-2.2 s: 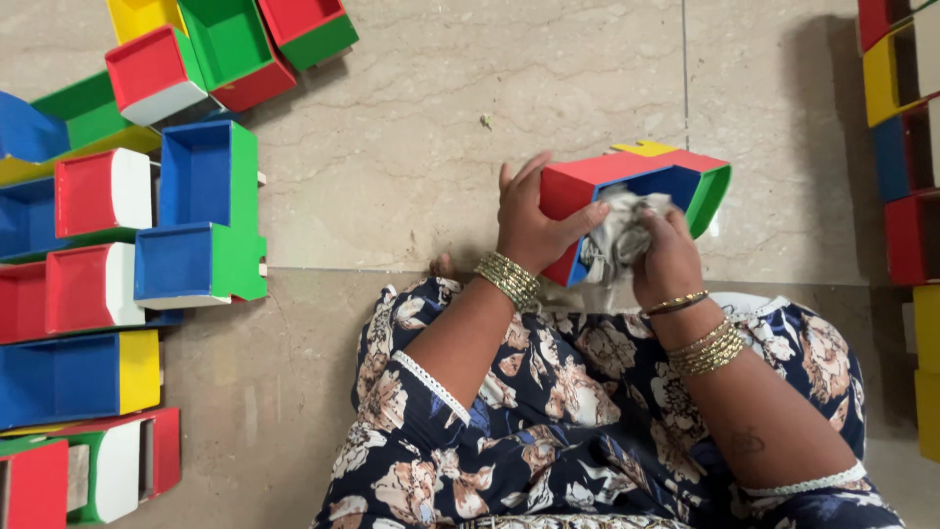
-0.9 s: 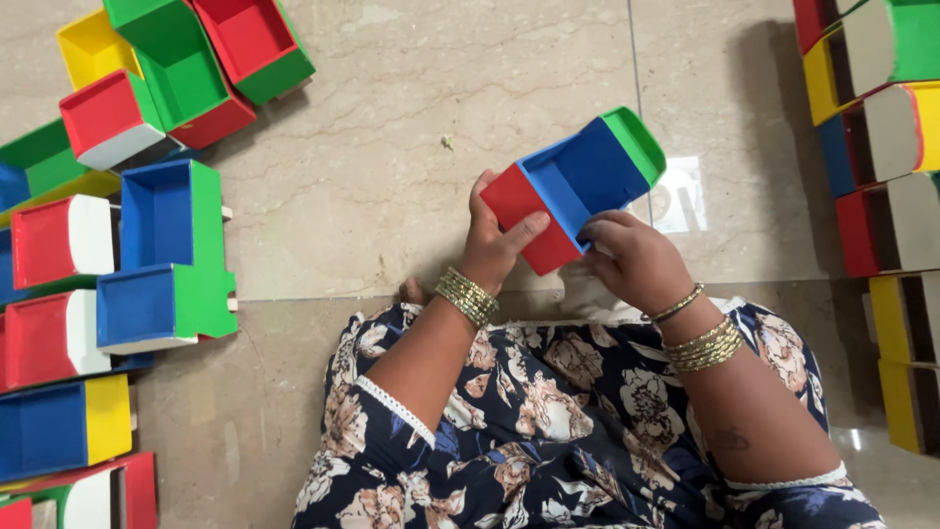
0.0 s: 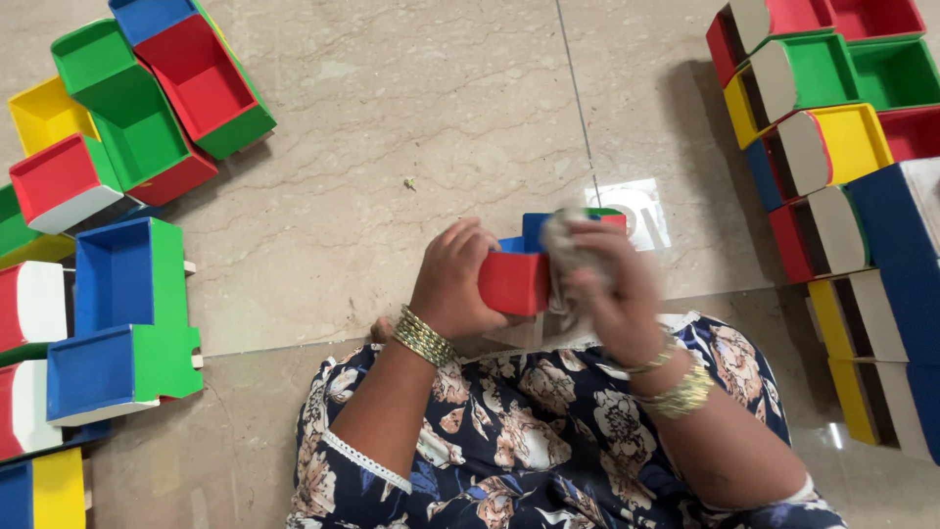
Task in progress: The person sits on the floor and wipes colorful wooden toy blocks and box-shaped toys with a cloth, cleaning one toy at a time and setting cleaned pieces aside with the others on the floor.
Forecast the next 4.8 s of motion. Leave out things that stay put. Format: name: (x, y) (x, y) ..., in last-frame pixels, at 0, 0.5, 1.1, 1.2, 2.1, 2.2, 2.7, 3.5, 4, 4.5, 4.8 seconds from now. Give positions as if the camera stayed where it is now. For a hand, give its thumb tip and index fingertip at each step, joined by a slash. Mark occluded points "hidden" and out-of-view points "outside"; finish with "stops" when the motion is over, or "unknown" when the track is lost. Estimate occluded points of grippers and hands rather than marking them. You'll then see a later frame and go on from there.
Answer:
red, blue and yellow wooden toy truck: (540, 264) (516, 247) (524, 245) (524, 245) (532, 255) (534, 249) (559, 240) (489, 216) (496, 214) (410, 157) (500, 187)
frayed off-white cleaning cloth: (567, 257) (572, 284) (603, 270) (612, 220) (549, 220) (585, 218) (518, 263) (570, 245) (577, 246) (595, 246) (609, 249)
left hand: (518, 311)/(495, 249) (505, 281)/(454, 245) (507, 281)/(458, 240) (511, 284)/(462, 244) (517, 294)/(471, 256) (519, 291)/(473, 248) (521, 296)/(487, 255) (459, 229)/(430, 221) (447, 230)/(428, 222) (411, 214)/(369, 210) (448, 234)/(433, 227)
right hand: (575, 265)/(572, 233) (549, 220)/(541, 195) (609, 204)/(614, 210) (635, 178)/(624, 181) (563, 224)/(559, 213) (593, 216)/(593, 205) (537, 273)/(535, 265) (605, 251)/(610, 224) (578, 233)/(589, 197) (594, 236)/(615, 188) (488, 285)/(513, 214)

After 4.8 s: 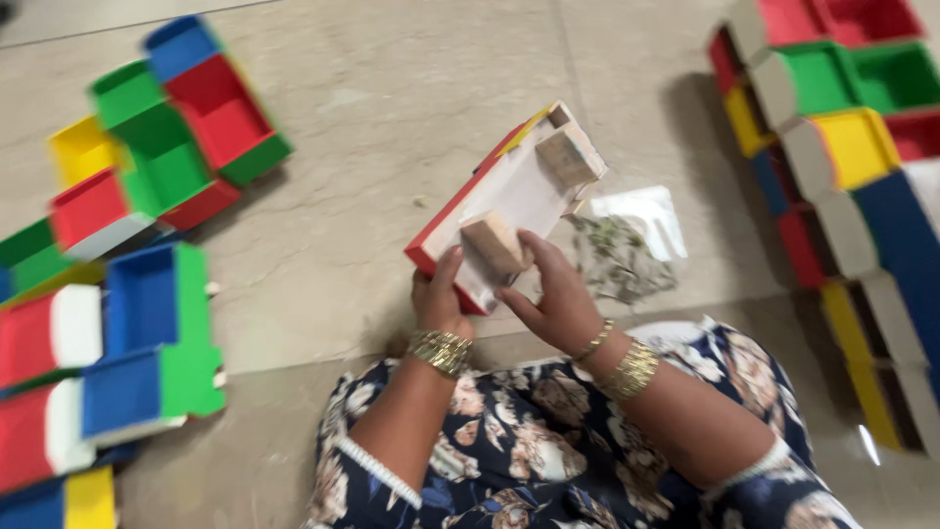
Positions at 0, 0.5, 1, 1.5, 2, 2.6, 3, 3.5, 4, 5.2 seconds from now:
red, blue and yellow wooden toy truck: (507, 203) (701, 164) (930, 97) (893, 128) (845, 145) stops
green and blue wooden toy truck with red front: (150, 341) (150, 341) (150, 341) (150, 341) (150, 341) (150, 341) (138, 332) (213, 323) (513, 247) (529, 266)
frayed off-white cleaning cloth: (620, 257) (620, 257) (620, 257) (620, 257) (620, 257) (592, 251) (584, 264) (580, 260) (592, 263) (492, 272)
left hand: (458, 250)/(443, 244) (540, 308)/(519, 278) (551, 336)/(536, 300) (548, 347)/(536, 310) (549, 338)/(535, 293) (400, 283)/(368, 252) (203, 397)/(119, 385) (257, 344)/(229, 339) (493, 256)/(457, 236) (502, 303)/(490, 271)
right hand: (499, 298)/(521, 229) (670, 275)/(703, 213) outside (923, 135)/outside (575, 356)/(564, 326) (585, 284)/(588, 262) (576, 286)/(583, 286) (586, 284)/(587, 272) (603, 300)/(596, 242) (535, 265)/(517, 232)

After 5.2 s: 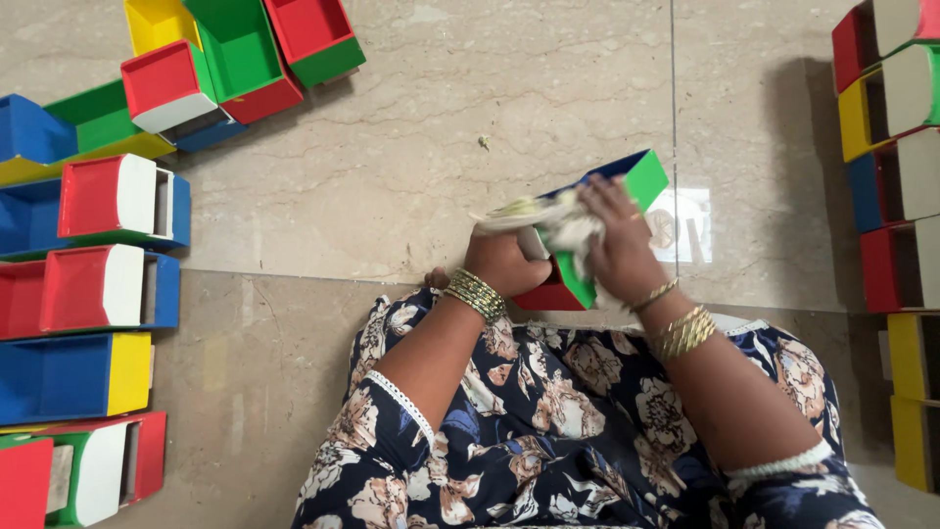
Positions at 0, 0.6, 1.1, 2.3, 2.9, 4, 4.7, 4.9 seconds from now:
green and blue wooden toy truck with red front: (587, 228) (598, 226) (579, 230) (565, 234) (571, 236) (579, 238) (571, 222) (576, 232)
frayed off-white cleaning cloth: (555, 223) (567, 221) (634, 187) (601, 225) (548, 216) (539, 280) (650, 249) (581, 218)
left hand: (550, 260)/(544, 226) (547, 261)/(544, 219) (539, 235)/(527, 195) (503, 194)/(513, 198) (514, 205)/(515, 219) (532, 222)/(527, 219) (574, 286)/(555, 235) (578, 312)/(564, 262)
right hand: (590, 229)/(579, 192) (570, 277)/(574, 233) (648, 190)/(657, 161) (614, 236)/(625, 202) (557, 230)/(552, 204) (538, 315)/(527, 291) (660, 264)/(654, 226) (583, 265)/(576, 245)

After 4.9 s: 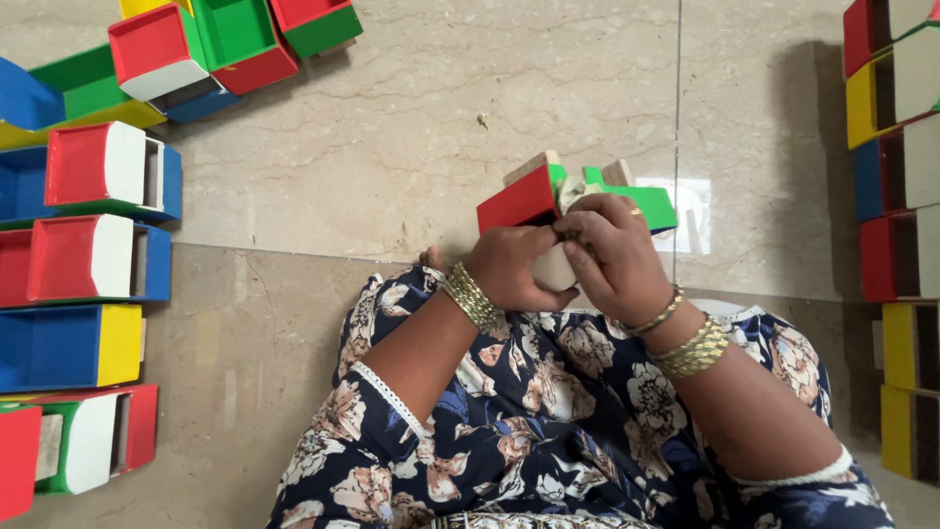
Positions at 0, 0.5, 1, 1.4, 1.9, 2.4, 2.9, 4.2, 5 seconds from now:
green and blue wooden toy truck with red front: (573, 213) (574, 214) (565, 216) (566, 217) (560, 213) (556, 198) (555, 187) (539, 184) (551, 192)
frayed off-white cleaning cloth: (577, 195) (589, 195) (600, 194) (616, 170) (642, 181) (606, 183) (575, 218) (595, 202) (592, 224)
left hand: (572, 295)/(560, 244) (564, 285)/(548, 235) (562, 293)/(545, 246) (559, 289)/(538, 248) (522, 222)/(511, 212) (529, 233)/(516, 214) (515, 197)/(509, 206) (502, 212)/(489, 195) (503, 221)/(486, 189)
right hand: (578, 246)/(572, 225) (649, 182)/(649, 181) (610, 212)/(604, 188) (630, 181)/(624, 167) (665, 172)/(670, 172) (579, 213)/(581, 193) (562, 242)/(566, 221) (591, 221)/(604, 187) (556, 254)/(561, 220)

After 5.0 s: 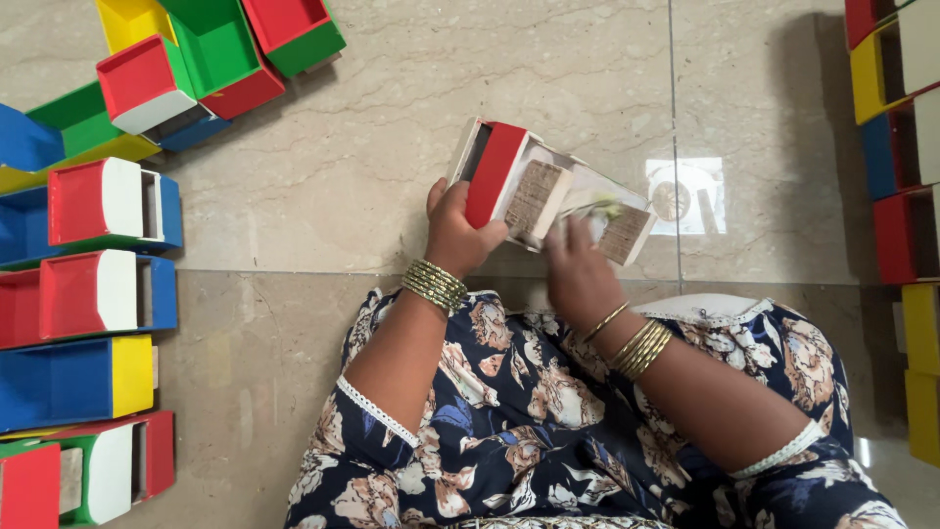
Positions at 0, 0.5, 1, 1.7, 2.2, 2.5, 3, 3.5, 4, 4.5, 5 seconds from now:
green and blue wooden toy truck with red front: (546, 191) (542, 196) (545, 190) (546, 189) (546, 192) (531, 191) (554, 198) (543, 192) (561, 197) (559, 195) (574, 208)
frayed off-white cleaning cloth: (590, 220) (615, 192) (574, 223) (592, 228) (654, 192) (607, 263) (602, 214) (622, 230) (610, 210) (590, 214) (805, 245)
left hand: (499, 224)/(480, 193) (504, 230)/(487, 191) (501, 226)/(482, 191) (499, 215)/(471, 185) (495, 209)/(474, 186) (480, 198)/(469, 189) (525, 219)/(492, 192) (525, 218)/(497, 193) (554, 244)/(530, 208) (541, 238)/(516, 201) (552, 248)/(527, 206)
right hand: (556, 253)/(559, 218) (632, 192)/(634, 154) (575, 242)/(567, 218) (565, 276)/(561, 263) (644, 221)/(653, 182) (614, 280)/(611, 264) (565, 262)/(567, 232) (641, 237)/(627, 237) (599, 236)/(615, 207) (561, 278)/(555, 265) (777, 292)/(775, 271)

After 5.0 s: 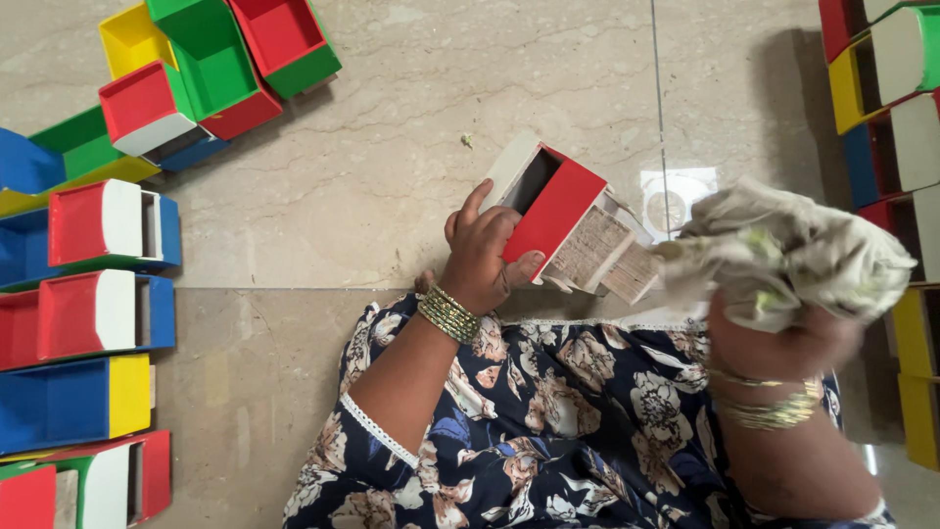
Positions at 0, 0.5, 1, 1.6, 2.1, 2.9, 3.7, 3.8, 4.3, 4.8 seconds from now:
green and blue wooden toy truck with red front: (566, 220) (566, 211) (557, 203) (550, 202) (551, 209) (534, 198) (543, 209) (560, 214) (580, 234) (577, 236)
frayed off-white cleaning cloth: (786, 253) (559, 240) (608, 223) (560, 254) (584, 226) (557, 187) (580, 223) (553, 226) (520, 271) (531, 275)
left hand: (545, 260)/(520, 220) (540, 264)/(514, 225) (553, 272)/(530, 226) (551, 275)/(526, 227) (558, 289)/(524, 222) (537, 254)/(497, 224) (535, 256)/(511, 228) (531, 251)/(518, 230) (507, 233)/(499, 210) (517, 239)/(504, 216)
right hand: (761, 299)/(758, 279) (549, 303)/(538, 282) (624, 230)/(643, 205) (575, 270)/(573, 245) (585, 254)/(594, 232) (566, 205)/(582, 173) (600, 229)/(614, 199) (560, 254)/(569, 213) (525, 309)/(514, 264) (549, 307)/(536, 269)

